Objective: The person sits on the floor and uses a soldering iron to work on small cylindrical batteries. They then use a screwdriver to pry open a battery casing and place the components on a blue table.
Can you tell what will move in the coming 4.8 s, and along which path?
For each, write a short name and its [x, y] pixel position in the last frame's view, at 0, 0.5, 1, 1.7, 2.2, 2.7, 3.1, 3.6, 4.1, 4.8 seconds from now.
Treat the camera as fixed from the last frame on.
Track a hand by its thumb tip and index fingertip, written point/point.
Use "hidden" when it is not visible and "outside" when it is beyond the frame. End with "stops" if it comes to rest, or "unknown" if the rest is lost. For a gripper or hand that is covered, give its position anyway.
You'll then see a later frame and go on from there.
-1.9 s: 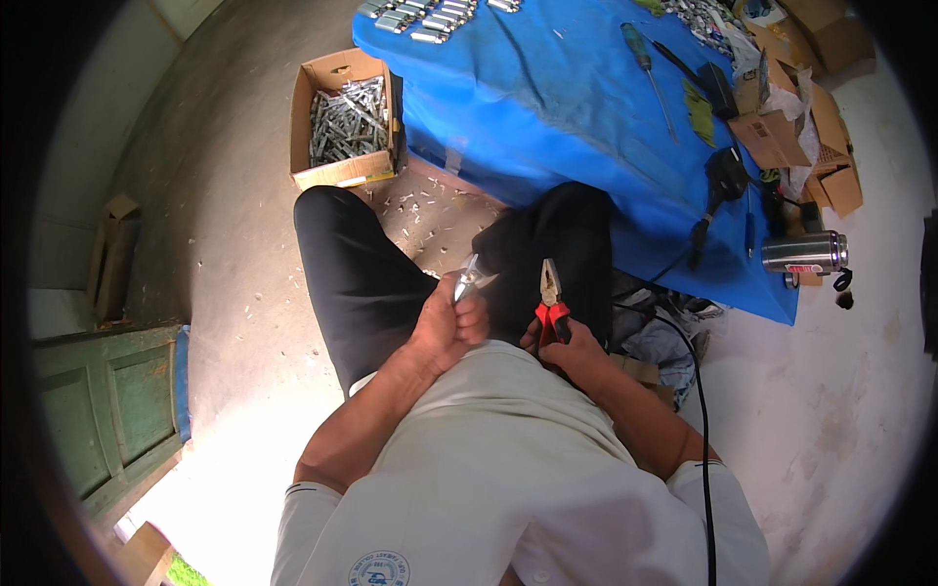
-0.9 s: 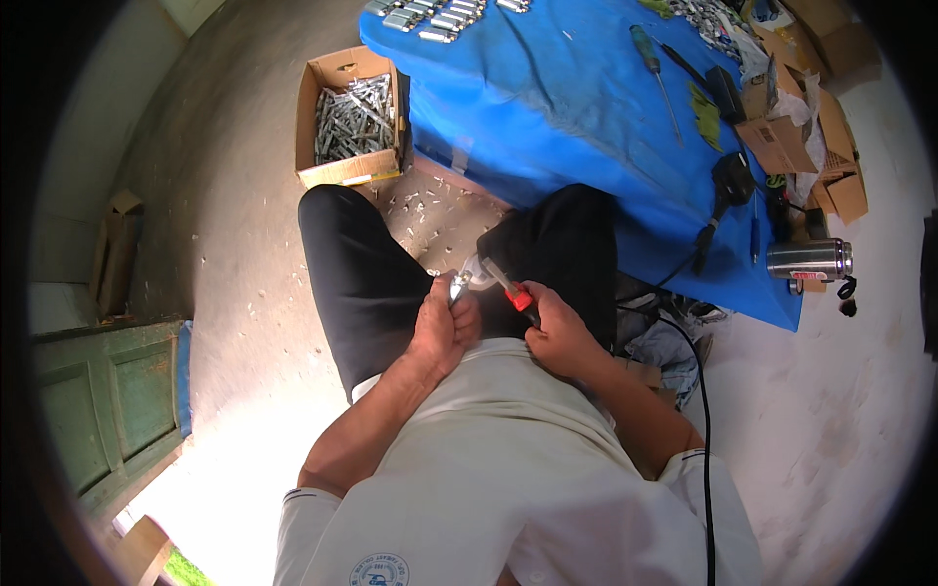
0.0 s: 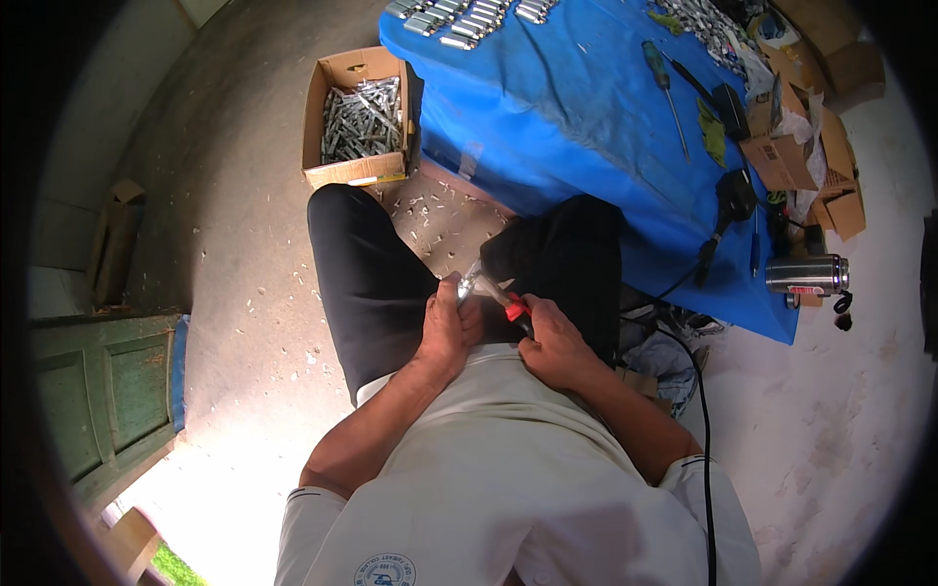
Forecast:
red and black pliers: [511, 303] [499, 304] [501, 307] [497, 311] [499, 318] [518, 316] [523, 319] [513, 319] [515, 319] [664, 147]
short silver battery: [465, 289] [461, 284] [462, 286] [458, 288] [457, 301] [469, 297] [469, 298] [473, 297] [476, 299] [480, 303]
right hand: [527, 339]/[527, 301] [518, 340]/[517, 315] [514, 342]/[515, 315] [510, 344]/[506, 321] [509, 344]/[504, 320] [527, 350]/[511, 318] [533, 349]/[521, 317] [522, 349]/[519, 314] [521, 348]/[520, 312] [645, 157]/[667, 153]

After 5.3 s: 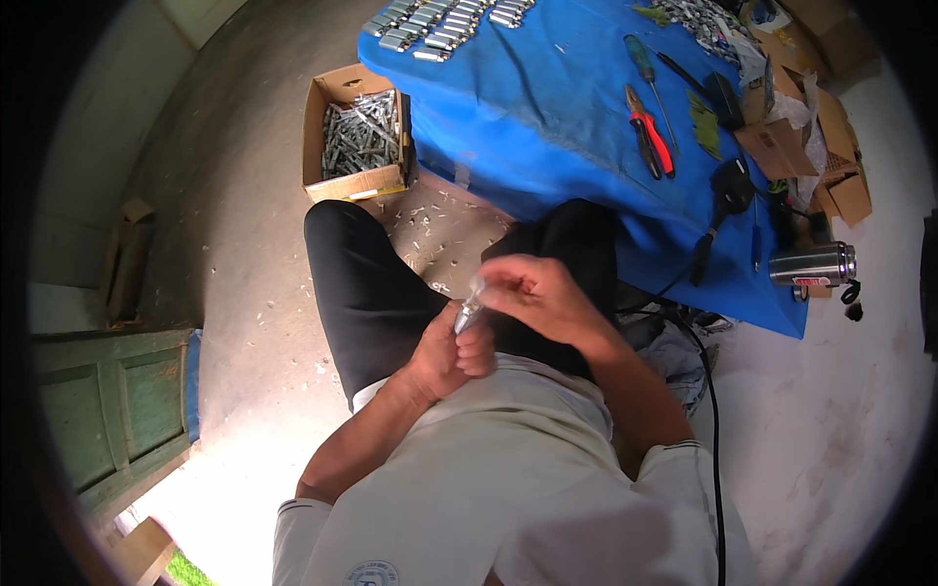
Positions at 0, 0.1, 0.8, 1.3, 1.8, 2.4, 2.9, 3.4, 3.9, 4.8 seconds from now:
short silver battery: [466, 316] [470, 317] [474, 317] [477, 319] [468, 320] [488, 328] [490, 325] [489, 321] stops
left hand: [468, 301]/[455, 342] [470, 301]/[458, 342] [477, 300]/[464, 339] [481, 300]/[463, 341] [467, 297]/[453, 340] [492, 304]/[492, 331] [487, 296]/[499, 329] [488, 293]/[493, 329] [487, 291]/[498, 326] [490, 300]/[484, 331]
right hand: [488, 294]/[483, 281] [486, 297]/[483, 289] [483, 292]/[476, 293] [487, 267]/[473, 262] [498, 323]/[491, 319] [510, 335]/[501, 320] [509, 329]/[496, 316] [512, 325]/[499, 313] [514, 322]/[501, 313] [511, 328]/[510, 314]

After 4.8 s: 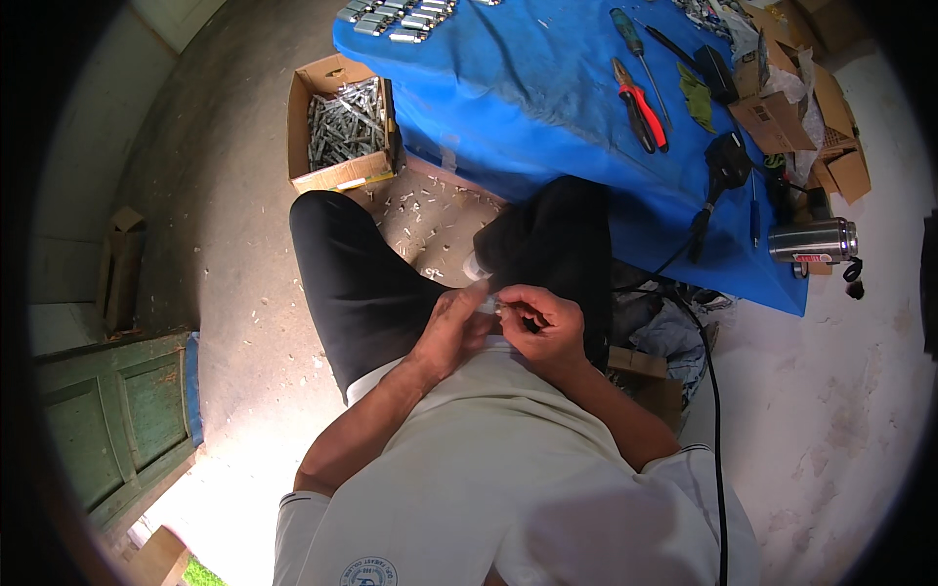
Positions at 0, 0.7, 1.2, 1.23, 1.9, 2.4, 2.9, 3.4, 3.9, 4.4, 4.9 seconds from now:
short silver battery: [488, 305] [481, 304] [479, 303] [480, 304] [476, 310] [478, 296] [478, 296] [482, 279] [521, 24] [477, 8] [482, 8]
left hand: [481, 284]/[476, 316] [469, 275]/[479, 304] [470, 274]/[477, 307] [470, 274]/[477, 307] [471, 272]/[481, 305] [468, 266]/[477, 314] [468, 270]/[480, 312] [466, 271]/[466, 318] [450, 282]/[443, 313] stops
right hand: [504, 312]/[503, 298] [500, 309]/[496, 295] [496, 309]/[490, 298] [495, 309]/[489, 298] [492, 310]/[475, 302] [500, 290]/[490, 286] [506, 286]/[491, 289] [501, 271]/[497, 261] [538, 33]/[537, 35] [494, 17]/[491, 19] [492, 27]/[497, 20]

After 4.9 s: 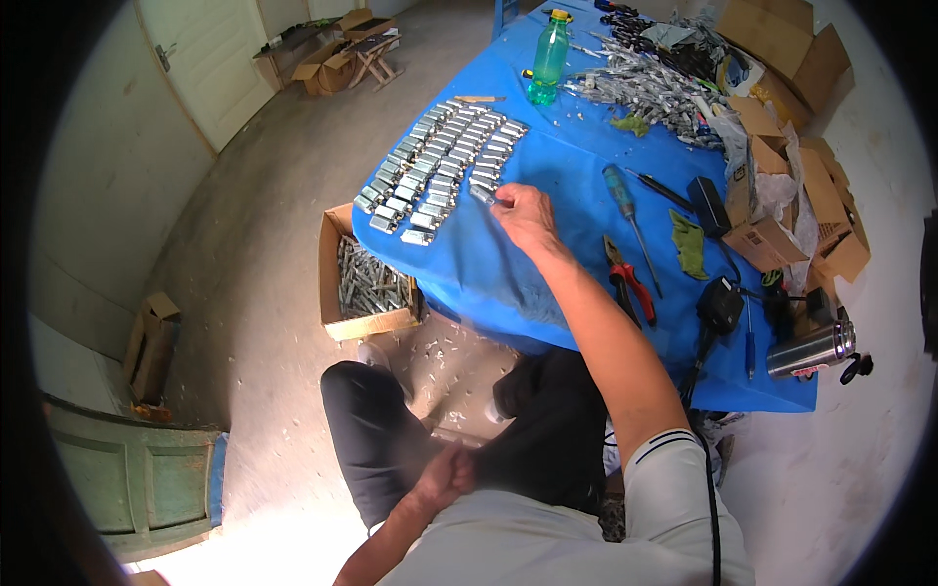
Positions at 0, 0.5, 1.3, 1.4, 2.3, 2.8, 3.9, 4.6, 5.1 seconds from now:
long gray battery casing: hidden hidden hidden hidden hidden hidden [647, 121] [601, 270] [582, 312]
left hand: [460, 441]/[456, 464] [460, 441]/[458, 466] [460, 441]/[457, 464] [459, 442]/[455, 465] [547, 249]/[542, 251] [561, 316]/[565, 309] [569, 298]/[559, 307] [556, 250]/[553, 291] [558, 273]/[546, 309]
right hand: [495, 207]/[500, 196] [495, 199]/[497, 202] [530, 191]/[523, 191] [551, 194]/[546, 192] [641, 157]/[634, 154] [653, 136]/[650, 131] [650, 120]/[644, 116] [615, 273]/[596, 256] [607, 304]/[581, 303]

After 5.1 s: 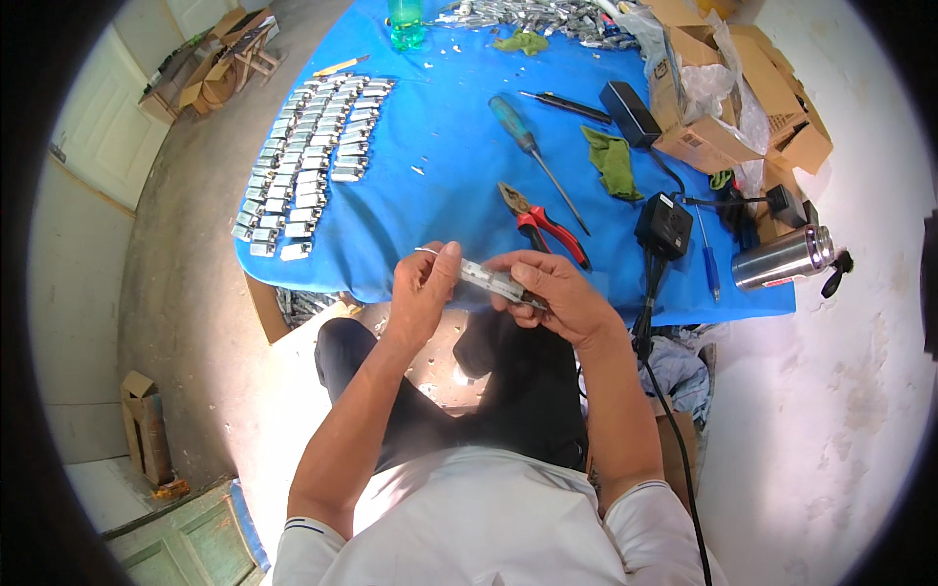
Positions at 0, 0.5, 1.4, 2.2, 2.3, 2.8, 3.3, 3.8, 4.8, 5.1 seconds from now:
green-handled screwdriver: [533, 151] [533, 151] [533, 151] [533, 151] [535, 150] [548, 140] [611, 164] [586, 200] [553, 202] [551, 199]
long gray battery casing: [491, 280] [472, 274] [476, 279] [451, 273] stops
left hand: [450, 244]/[451, 285] [430, 273]/[431, 317] [445, 275]/[445, 319] [414, 282]/[420, 318] [414, 280]/[420, 316] [416, 281]/[420, 319] [417, 281]/[421, 319] [420, 279]/[421, 317] stops
right hand: [516, 266]/[488, 269] [504, 243]/[488, 263] [502, 248]/[498, 262] [578, 194]/[586, 188] [557, 191]/[569, 182] [541, 138]/[542, 137] [652, 89]/[632, 104] [663, 124]/[617, 153] [630, 118]/[583, 151] [617, 109]/[572, 150]

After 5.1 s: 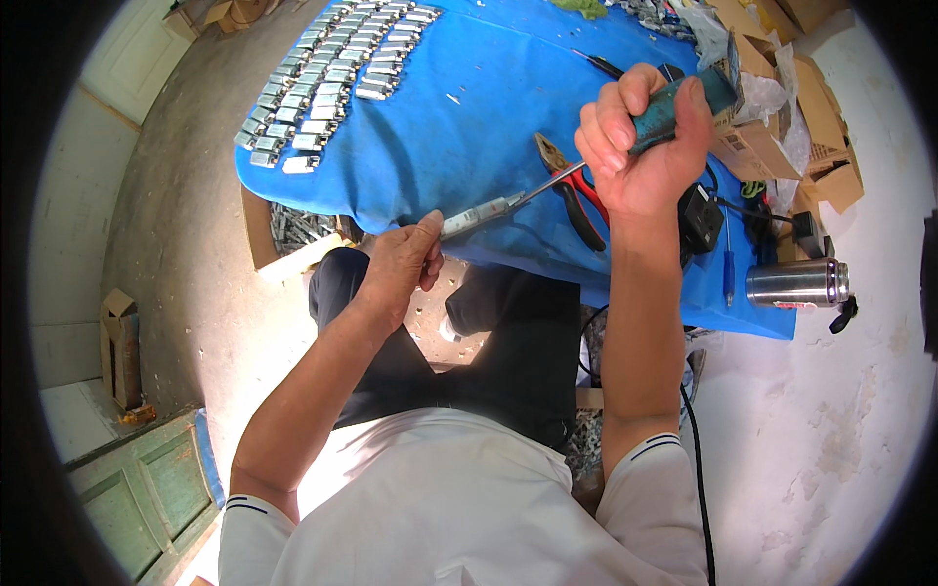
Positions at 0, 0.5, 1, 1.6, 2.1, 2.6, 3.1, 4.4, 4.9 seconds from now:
green-handled screwdriver: [610, 149] [599, 150] [588, 173] [594, 295] [555, 333] [543, 331] [548, 334] [583, 345] [586, 338]
long gray battery casing: [473, 217] [472, 218] [475, 218] [474, 214] [484, 212] [482, 214] [483, 212] [492, 222] [492, 222]
left hand: [437, 213]/[428, 256] [440, 213]/[431, 258] [440, 213]/[429, 258] [440, 217]/[431, 261] [453, 215]/[437, 259] [454, 227]/[442, 270] [454, 230]/[442, 274] [469, 246]/[448, 284] [471, 246]/[454, 284]
right hand: [696, 78]/[641, 106] [701, 77]/[626, 107] [631, 100]/[636, 94] [665, 342]/[651, 300] [578, 353]/[545, 330] [530, 362]/[534, 328] [538, 363]/[537, 332] [590, 383]/[587, 345] [596, 381]/[590, 341]

